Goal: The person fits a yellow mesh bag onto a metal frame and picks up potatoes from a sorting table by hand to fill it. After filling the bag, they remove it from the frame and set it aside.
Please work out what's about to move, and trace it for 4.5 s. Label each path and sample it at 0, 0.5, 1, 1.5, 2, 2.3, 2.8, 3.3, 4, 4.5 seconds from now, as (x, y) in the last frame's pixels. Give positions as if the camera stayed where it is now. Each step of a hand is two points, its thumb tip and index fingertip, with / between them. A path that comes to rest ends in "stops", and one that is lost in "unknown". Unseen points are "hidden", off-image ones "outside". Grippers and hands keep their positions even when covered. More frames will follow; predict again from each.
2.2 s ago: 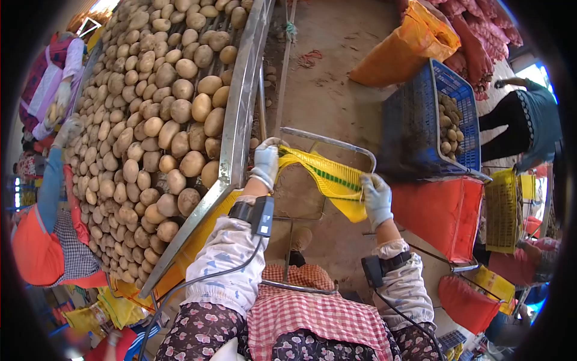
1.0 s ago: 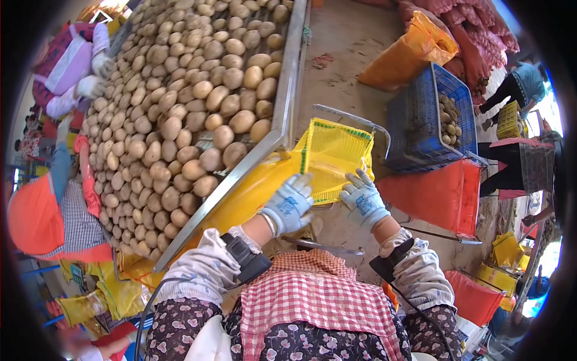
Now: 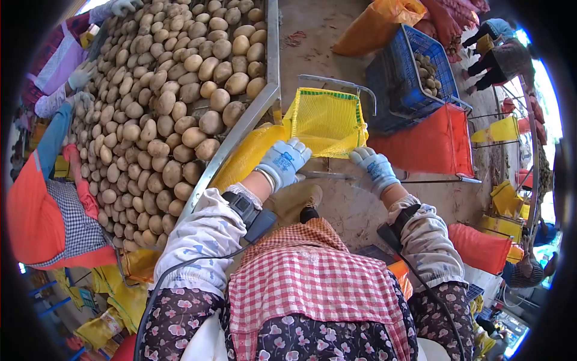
yellow mesh bag: (326, 122) (318, 124) (316, 128) (315, 126) (305, 118) stops
metal bag frame: (335, 82) (326, 85) (327, 91) (324, 87) (321, 81) stops
large round potato: hidden hidden hidden hidden hidden hidden hidden hidden (139, 173) (154, 174)
left hand: (303, 178)/(303, 154) (299, 178)/(293, 156) (300, 167)/(296, 161) (299, 166)/(295, 157) (301, 181)/(300, 160) (164, 188)/(143, 182) (149, 176)/(131, 169) (180, 174)/(159, 165) (144, 183)/(128, 165) (146, 165)/(148, 148)
right hand: (353, 175)/(351, 155) (348, 176)/(345, 154) (348, 170)/(348, 162) (345, 167)/(346, 157) (351, 169)/(350, 153) (323, 118)/(312, 105) (375, 103)/(373, 98) (184, 137)/(178, 115) (132, 185)/(141, 162) (151, 155)/(150, 166)

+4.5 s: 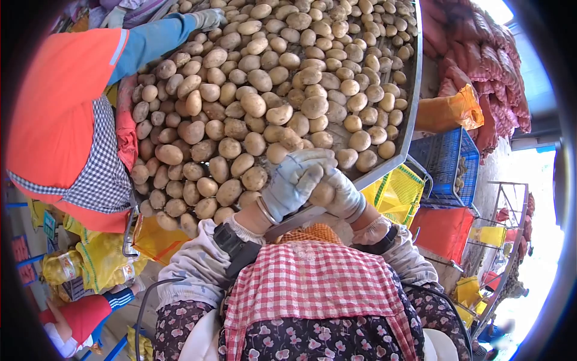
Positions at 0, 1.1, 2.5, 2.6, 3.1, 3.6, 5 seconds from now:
handful of potatoes: hidden hidden hidden hidden (272, 129) (238, 126) (284, 112)
left hand: (325, 180)/(329, 162) (265, 198)/(240, 171) (203, 204)/(194, 185) (188, 177)/(182, 165) (177, 147)/(163, 134) (208, 155)/(194, 130) (202, 104)/(193, 85)
right hand: (327, 170)/(297, 170) (320, 187)/(313, 149) (229, 139)/(229, 126) (232, 139)/(230, 125) (271, 124)/(262, 119) (232, 134)/(240, 115) (299, 90)/(269, 91)

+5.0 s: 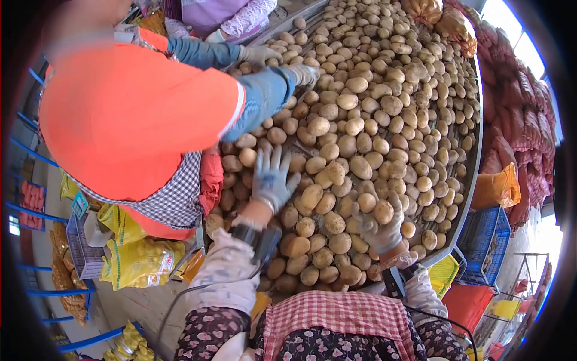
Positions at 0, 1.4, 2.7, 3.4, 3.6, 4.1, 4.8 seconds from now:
handful of potatoes: (376, 209) (381, 208) (451, 259) (469, 308) (488, 311) hidden hidden
left hand: (297, 175)/(290, 152) (301, 133)/(301, 115) (339, 248)/(338, 224) (332, 219)/(331, 201) (357, 229)/(359, 211) (342, 231)/(338, 208) (336, 277)/(316, 249)
right hand: (393, 194)/(367, 186) (401, 193)/(372, 182) (472, 250)/(453, 234) (476, 317)/(477, 301) (485, 325)/(485, 308) (507, 273)/(509, 272) (356, 267)/(351, 236)

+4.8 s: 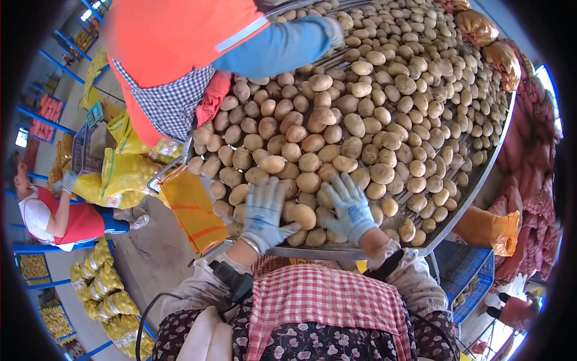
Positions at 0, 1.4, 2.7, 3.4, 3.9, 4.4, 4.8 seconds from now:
left hand: (296, 223)/(284, 184) (232, 186)/(223, 164) (277, 215)/(283, 192) (293, 182)/(299, 163) (308, 145)/(307, 120) (315, 134)/(319, 110) (308, 175)/(317, 151)
right hand: (320, 221)/(324, 185) (407, 191)/(405, 183) (367, 186)/(357, 179) (371, 198)/(375, 177) (379, 200)/(377, 201) (326, 189)/(333, 179) (345, 211)/(355, 188)

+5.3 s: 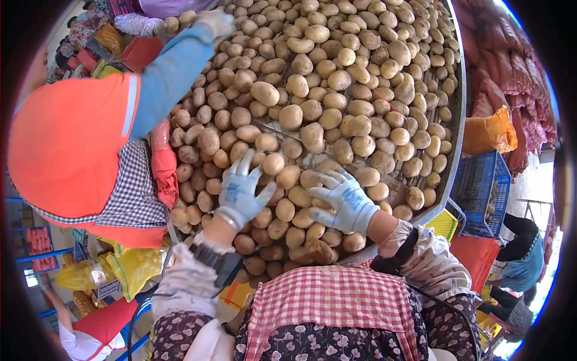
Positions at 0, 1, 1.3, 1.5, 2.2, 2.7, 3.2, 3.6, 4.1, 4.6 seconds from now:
handful of potatoes: hidden (360, 164) (346, 151) (357, 154) (354, 166) (343, 157) (398, 205) (472, 250) hidden hidden
left hand: (271, 184)/(263, 165) (287, 114)/(282, 101) (319, 122)/(311, 106) (291, 106)/(281, 83) (294, 113)/(298, 95) (335, 156)/(329, 133) (308, 199)/(307, 171) (300, 191)/(297, 167) (296, 227)/(279, 206) (279, 227)/(258, 209)
right hand: (314, 211)/(312, 193) (364, 143)/(352, 149) (356, 127)/(325, 132) (370, 126)/(340, 136) (363, 141)/(338, 151) (362, 133)/(326, 135) (422, 181)/(404, 181) (484, 250)/(482, 238) (496, 278)/(495, 268) (426, 212)/(439, 189)

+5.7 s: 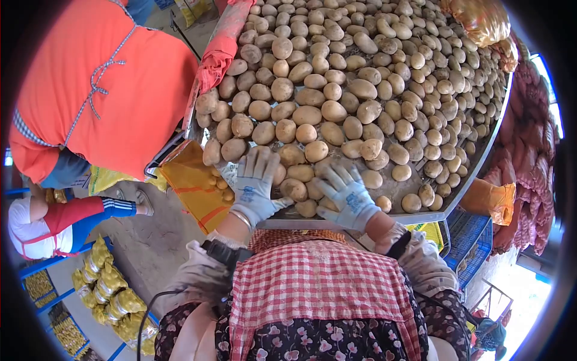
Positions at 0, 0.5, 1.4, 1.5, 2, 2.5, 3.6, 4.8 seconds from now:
small yellowish potato: hidden hidden (353, 204) (351, 200) (384, 193) hidden hidden hidden
left hand: (289, 199)/(275, 153) (281, 168)/(267, 133) (291, 191)/(288, 150) (273, 180)/(266, 144) (296, 161)/(297, 147) (365, 125)/(373, 99) (356, 71)/(358, 48) (351, 81)/(345, 66)
right hand: (329, 205)/(326, 175) (358, 184)/(358, 177) (353, 205)/(360, 191) (345, 204)/(349, 191) (403, 177)/(373, 169) (376, 179)/(378, 179) (396, 79)/(402, 78) (423, 100)/(393, 87)

